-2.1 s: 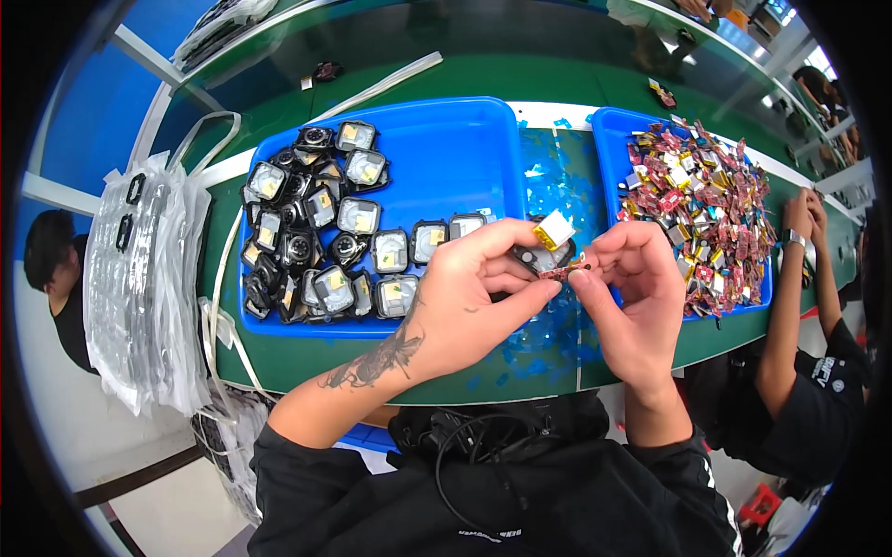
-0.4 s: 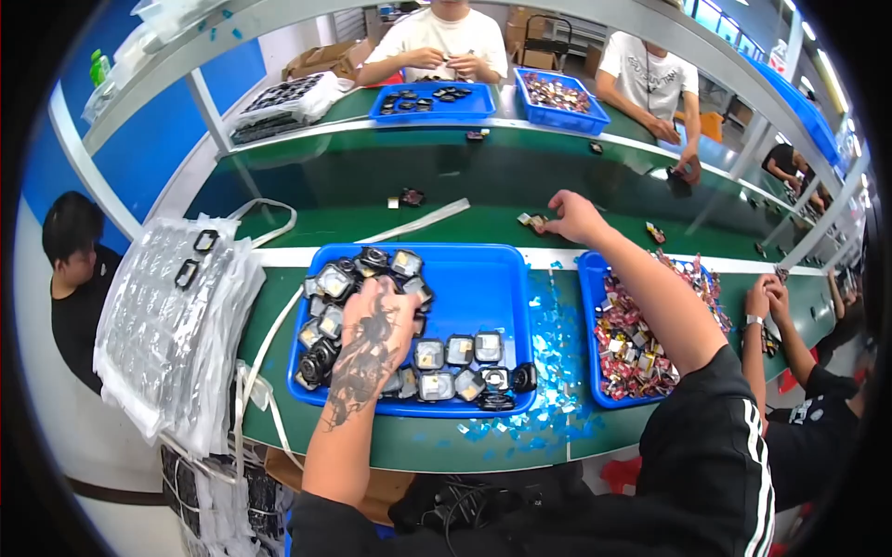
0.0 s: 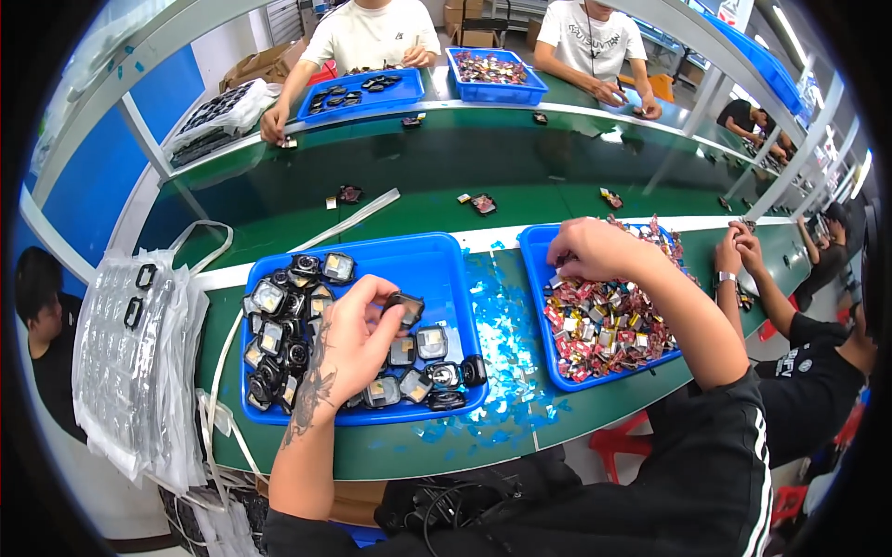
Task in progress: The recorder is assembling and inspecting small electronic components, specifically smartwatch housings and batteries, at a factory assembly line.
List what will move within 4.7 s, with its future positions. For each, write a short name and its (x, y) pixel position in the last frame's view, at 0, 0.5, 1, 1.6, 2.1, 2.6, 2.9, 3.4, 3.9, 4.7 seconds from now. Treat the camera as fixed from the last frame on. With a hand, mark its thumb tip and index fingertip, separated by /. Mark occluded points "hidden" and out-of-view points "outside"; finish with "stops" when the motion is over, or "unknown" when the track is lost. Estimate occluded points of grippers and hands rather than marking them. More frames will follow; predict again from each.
black smartwatch housing: (403, 308) (435, 319) (460, 347) (463, 343) (464, 339) (479, 330) (479, 328) (479, 328) (474, 327) (488, 352)
red circuit board with battery: hidden (586, 237) (504, 353) (504, 370) (494, 351) (476, 351) (479, 350) (477, 349) (495, 352) (507, 363)
left hand: (402, 308)/(397, 298) (437, 321)/(445, 288) (490, 367)/(507, 349) (493, 380)/(499, 364) (492, 366)/(499, 348) (484, 356)/(490, 307) (484, 357)/(490, 307) (479, 359)/(488, 310) (475, 346)/(479, 295) (493, 374)/(506, 361)
right hand: (563, 273)/(557, 263) (589, 237)/(587, 232) (515, 340)/(503, 322) (507, 355)/(512, 358) (506, 359)/(498, 346) (501, 348)/(498, 336) (497, 345)/(494, 337) (495, 344)/(492, 335) (510, 365)/(520, 333) (520, 371)/(528, 353)

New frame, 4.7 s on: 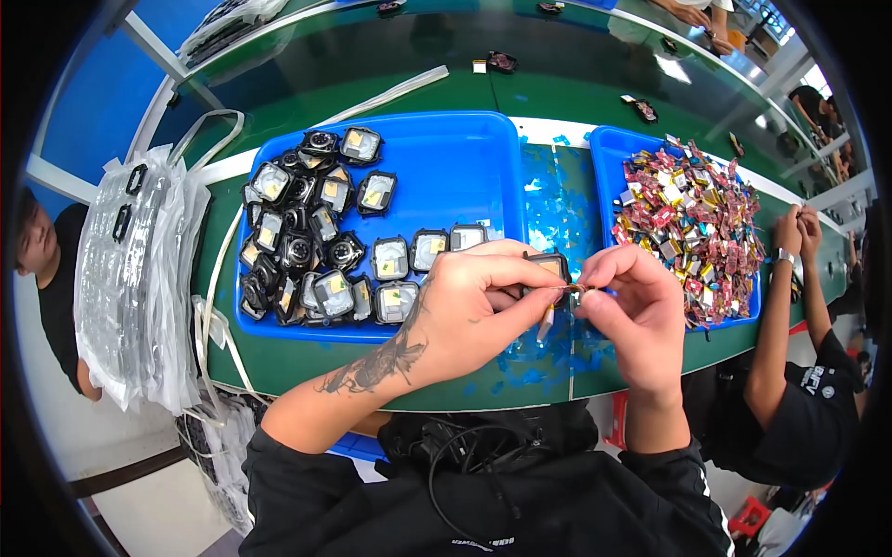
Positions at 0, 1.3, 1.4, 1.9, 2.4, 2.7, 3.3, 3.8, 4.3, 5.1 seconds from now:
black smartwatch housing: (545, 272) (535, 147) (512, 94) (521, 89) (538, 80) stops
red circuit board with battery: (569, 292) (524, 173) (503, 107) (487, 78) (528, 76) stops
black smartwatch housing: (376, 192) hidden hidden (426, 193) (478, 216) (477, 210) (500, 227) (504, 233) (517, 242) (536, 233)
red circuit board with battery: hidden hidden hidden hidden hidden (634, 179) (581, 262) (556, 268) (561, 277) (533, 269)
left hand: (540, 299)/(558, 284) (422, 180)/(419, 153) (377, 173)/(362, 158) (423, 190)/(425, 168) (470, 198)/(491, 189) (484, 223)/(485, 164) (546, 260)/(554, 249) (540, 282)/(537, 266) (536, 282)/(541, 267) (531, 274)/(541, 203)
right hand: (576, 302)/(589, 280) (551, 166)/(549, 113) (522, 104)/(528, 74) (487, 99)/(493, 93) (647, 185)/(646, 174) (636, 197)/(644, 187) (590, 286)/(605, 261) (570, 256)/(567, 238) (579, 237)/(581, 224) (550, 254)/(552, 237)

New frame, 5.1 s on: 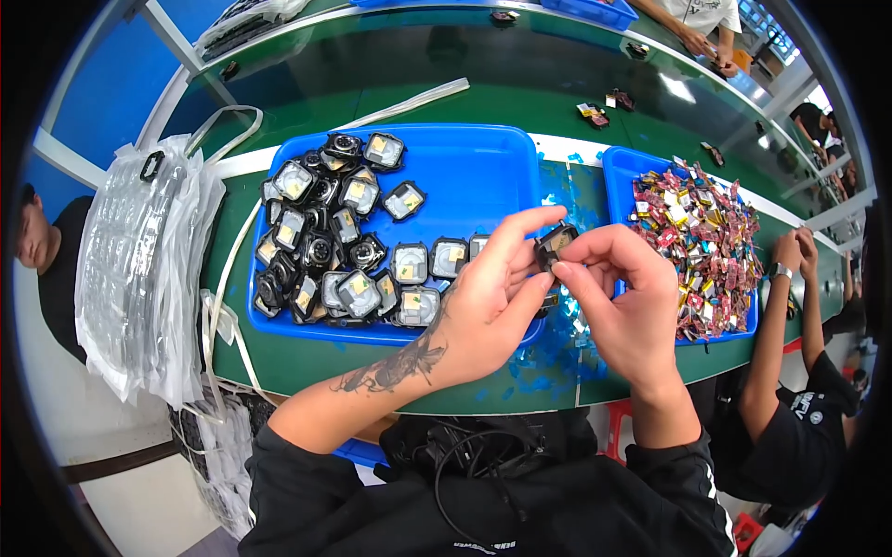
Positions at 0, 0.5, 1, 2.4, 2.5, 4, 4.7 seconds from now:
black smartwatch housing: (556, 245) (560, 249) (580, 254) (564, 255) (565, 253) (577, 257) (533, 257)
red circuit board with battery: (551, 278) (552, 280) (563, 286) (590, 277) (592, 278) (598, 260) (557, 261)
left hand: (548, 283)/(560, 216) (545, 288)/(563, 222) (540, 284)/(560, 228) (542, 288)/(562, 267) (541, 290)/(560, 269) (553, 292)/(553, 228) (552, 283)/(541, 234)
right hand: (567, 265)/(569, 249) (561, 271)/(567, 265) (563, 273)/(598, 264) (587, 285)/(587, 273) (588, 286)/(588, 274) (568, 281)/(598, 257) (558, 279)/(579, 230)

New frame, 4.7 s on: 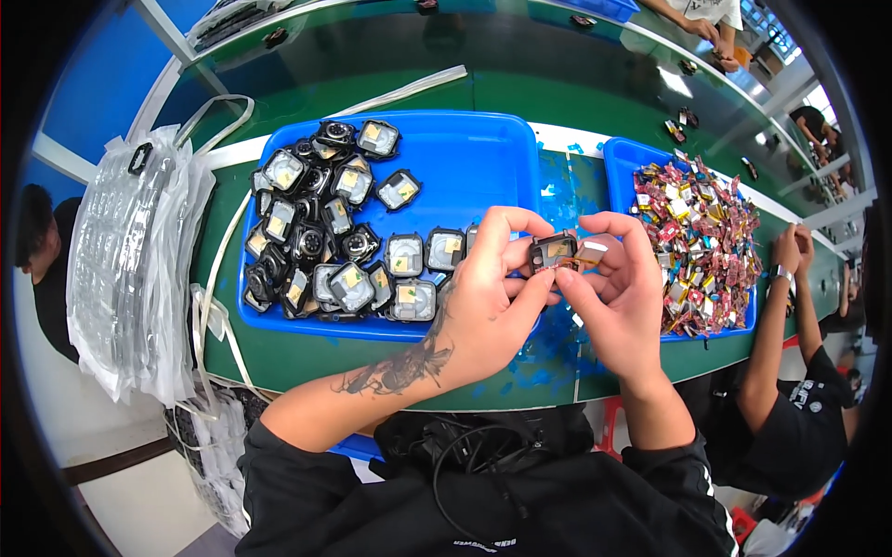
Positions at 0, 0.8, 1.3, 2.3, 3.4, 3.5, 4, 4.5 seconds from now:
black smartwatch housing: (555, 252) (553, 88) (622, 103) stops
red circuit board with battery: (583, 258) (542, 78) (621, 97) stops
black smartwatch housing: (399, 189) (412, 189) (431, 186) (517, 226) (533, 272) (535, 276) (537, 262) (522, 262)
red circuit board with battery: hidden hidden hidden (640, 261) (586, 289) (582, 298) (580, 292) (565, 281)
left hand: (555, 276)/(544, 225) (400, 196)/(400, 168) (425, 189)/(419, 179) (551, 279)/(579, 235) (561, 302)/(575, 277) (564, 300)/(575, 289) (566, 283)/(564, 297) (557, 278)/(553, 287)
right hand: (561, 272)/(583, 221) (551, 103)/(567, 102) (596, 136)/(607, 145) (663, 224)/(649, 231) (589, 318)/(588, 308) (585, 320)/(586, 308) (577, 305)/(587, 280) (599, 301)/(616, 288)

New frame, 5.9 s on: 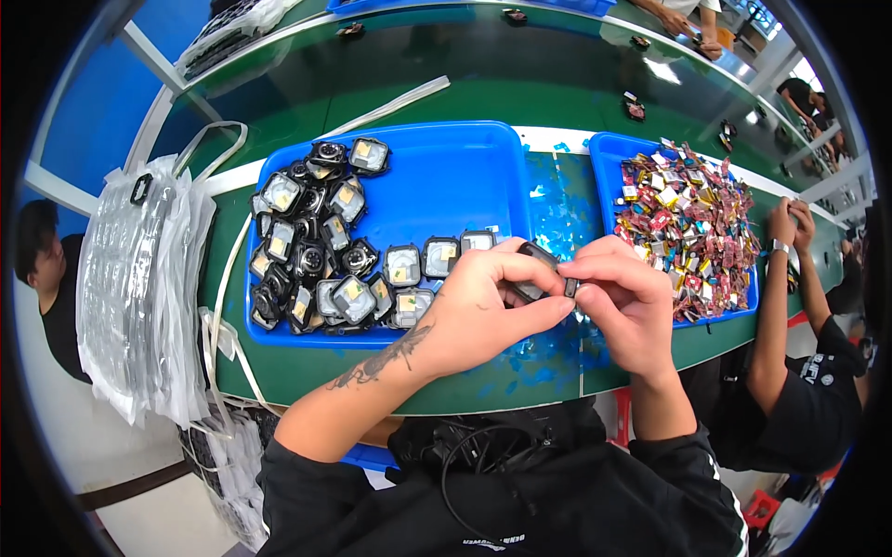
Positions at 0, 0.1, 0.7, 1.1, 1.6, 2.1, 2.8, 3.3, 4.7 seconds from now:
black smartwatch housing: (532, 273) (527, 254) (573, 239) (577, 240) (577, 245) (578, 250) (568, 257) (562, 259) (557, 259)
red circuit board with battery: (571, 288) (563, 273) (566, 263) (570, 264) (569, 279) (569, 292) (582, 297) (591, 273) (583, 268)
left hand: (560, 306)/(561, 295) (551, 300)/(571, 276) (544, 274)/(548, 213) (548, 278)/(558, 220) (543, 288)/(555, 232) (545, 291)/(559, 232) (545, 292)/(573, 264) (553, 303)/(561, 277) (546, 283)/(550, 237)
right hand: (579, 291)/(572, 266) (596, 292)/(603, 271) (565, 269)/(571, 254) (564, 269)/(571, 258) (560, 269)/(569, 262) (556, 271)/(597, 263) (583, 304)/(584, 292) (572, 294)/(589, 273) (556, 286)/(593, 251)

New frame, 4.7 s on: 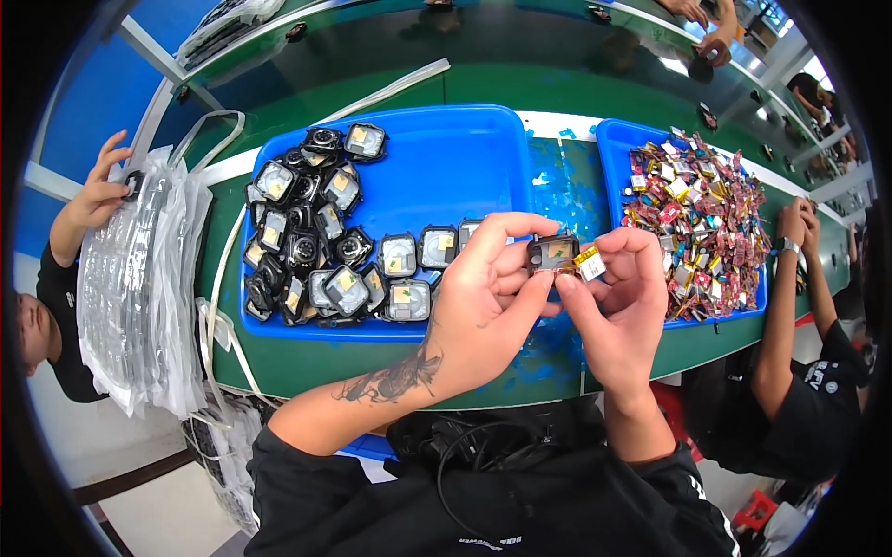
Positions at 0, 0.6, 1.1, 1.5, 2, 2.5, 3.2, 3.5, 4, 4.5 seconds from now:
black smartwatch housing: (555, 253) (560, 64) (606, 88) stops
red circuit board with battery: (583, 265) (557, 53) (565, 56) stops
black smartwatch housing: (399, 256) (408, 247) (430, 181) (475, 207) (525, 242) (499, 241) (523, 244) (515, 241) (520, 246) (525, 274)
red circuit board with battery: hidden hidden hidden (645, 171) (631, 282) (566, 289) (578, 271) (568, 274) (569, 271) (585, 281)
left hand: (547, 276)/(552, 226) (412, 247)/(399, 216) (442, 183)/(442, 163) (488, 205)/(487, 176) (563, 276)/(581, 263) (554, 254)/(549, 260) (568, 290)/(568, 271) (556, 285)/(556, 275) (559, 290)/(559, 279) (565, 299)/(577, 290)
right hand: (558, 279)/(599, 243) (550, 92)/(564, 74) (635, 140)/(632, 128) (652, 172)/(648, 156) (645, 279)/(649, 208) (581, 310)/(606, 258) (581, 262)/(586, 250) (581, 276)/(588, 266) (596, 275)/(607, 267) (580, 291)/(583, 257)

